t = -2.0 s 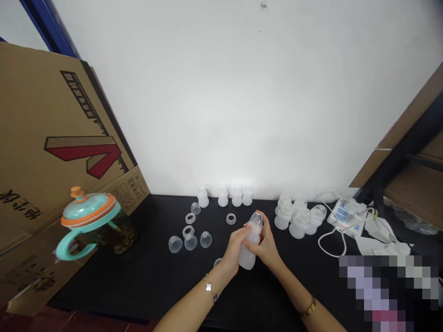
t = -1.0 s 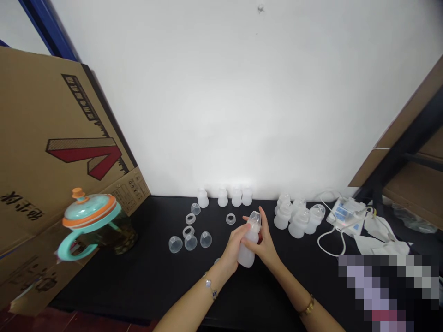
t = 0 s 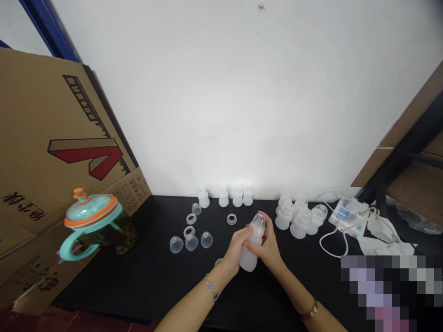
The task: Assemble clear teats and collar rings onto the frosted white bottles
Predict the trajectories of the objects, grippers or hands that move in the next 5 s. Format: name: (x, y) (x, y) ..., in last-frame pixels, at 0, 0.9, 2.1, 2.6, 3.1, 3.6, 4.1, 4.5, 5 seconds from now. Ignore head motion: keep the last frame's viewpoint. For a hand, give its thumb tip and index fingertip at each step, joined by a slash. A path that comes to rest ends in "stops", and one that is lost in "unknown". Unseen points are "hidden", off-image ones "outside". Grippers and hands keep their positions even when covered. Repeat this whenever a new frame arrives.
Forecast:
frosted white bottle with clear cap: (252, 243) (252, 243) (253, 246) (255, 246) (254, 242) (246, 225) (255, 215) (262, 212) (265, 212)
left hand: (252, 226)/(259, 233) (252, 226)/(260, 232) (254, 230)/(259, 232) (255, 230)/(260, 232) (252, 226)/(258, 225) (247, 224)/(243, 213) (246, 222)/(240, 206) (238, 215)/(237, 206) (240, 216)/(242, 212)
right hand: (245, 240)/(258, 213) (247, 238)/(259, 211) (247, 243)/(259, 218) (247, 244)/(259, 218) (247, 240)/(256, 211) (242, 242)/(251, 212) (253, 224)/(257, 213) (260, 219)/(265, 214) (262, 218)/(269, 218)

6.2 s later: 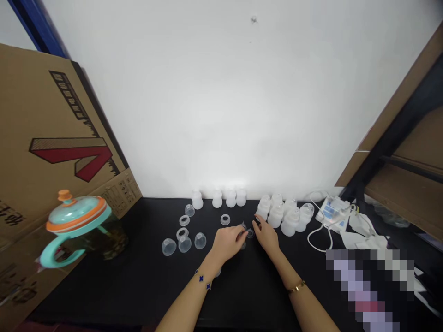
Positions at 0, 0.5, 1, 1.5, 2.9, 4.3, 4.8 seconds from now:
translucent collar ring: (218, 272) (218, 272) (214, 269) (229, 241) (235, 222) stops
clear silicone teat: (250, 234) (250, 234) (250, 234) (250, 234) (250, 234) (251, 229) (253, 223)
left hand: (245, 233)/(244, 234) (227, 217)/(228, 219) (228, 219)/(229, 217) (230, 216)/(232, 213) (239, 225)/(238, 213) (235, 225)/(237, 213) (231, 224)/(235, 213)
right hand: (254, 222)/(254, 215) (233, 244)/(233, 244) (219, 272)/(216, 270) (231, 245)/(230, 244) (252, 220)/(252, 217) (252, 231)/(252, 229) (253, 224)/(254, 223)

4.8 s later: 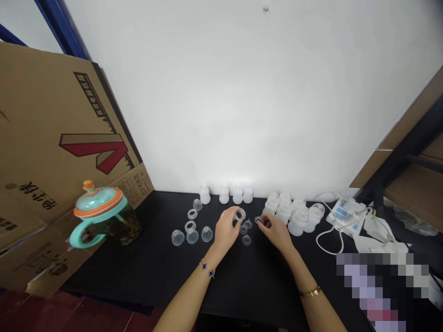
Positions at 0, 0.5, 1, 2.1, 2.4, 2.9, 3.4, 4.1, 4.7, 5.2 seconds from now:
translucent collar ring: (240, 215) (238, 216) (240, 217) (246, 221) (246, 220) (246, 219) (246, 220) (248, 222) stops
clear silicone teat: (260, 220) (261, 217) (258, 216) (250, 221) (250, 219) (249, 219) (246, 222) (245, 226) stops
left hand: (237, 220)/(241, 209) (235, 221)/(242, 209) (240, 222)/(242, 209) (243, 225)/(249, 212) (244, 225)/(247, 209) (244, 224)/(247, 212) (244, 225)/(248, 212) (248, 227)/(252, 215) (246, 226)/(251, 215) (251, 228)/(251, 216)
right hand: (259, 221)/(260, 221) (262, 219)/(260, 213) (260, 218)/(256, 210) (254, 223)/(249, 211) (254, 221)/(251, 210) (252, 223)/(250, 214) (253, 224)/(249, 215) (254, 223)/(250, 214) (254, 222)/(251, 216) (258, 218)/(255, 212)

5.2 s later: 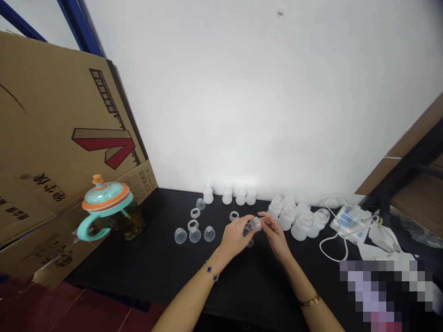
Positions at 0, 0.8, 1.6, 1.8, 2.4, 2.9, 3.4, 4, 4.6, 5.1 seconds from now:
right hand: (262, 221)/(258, 214) (259, 223)/(257, 215) (255, 224)/(255, 220) (255, 226)/(255, 220) (257, 223)/(258, 226) (258, 224)/(258, 228) (256, 227)/(253, 222) (256, 226)/(253, 226) stops

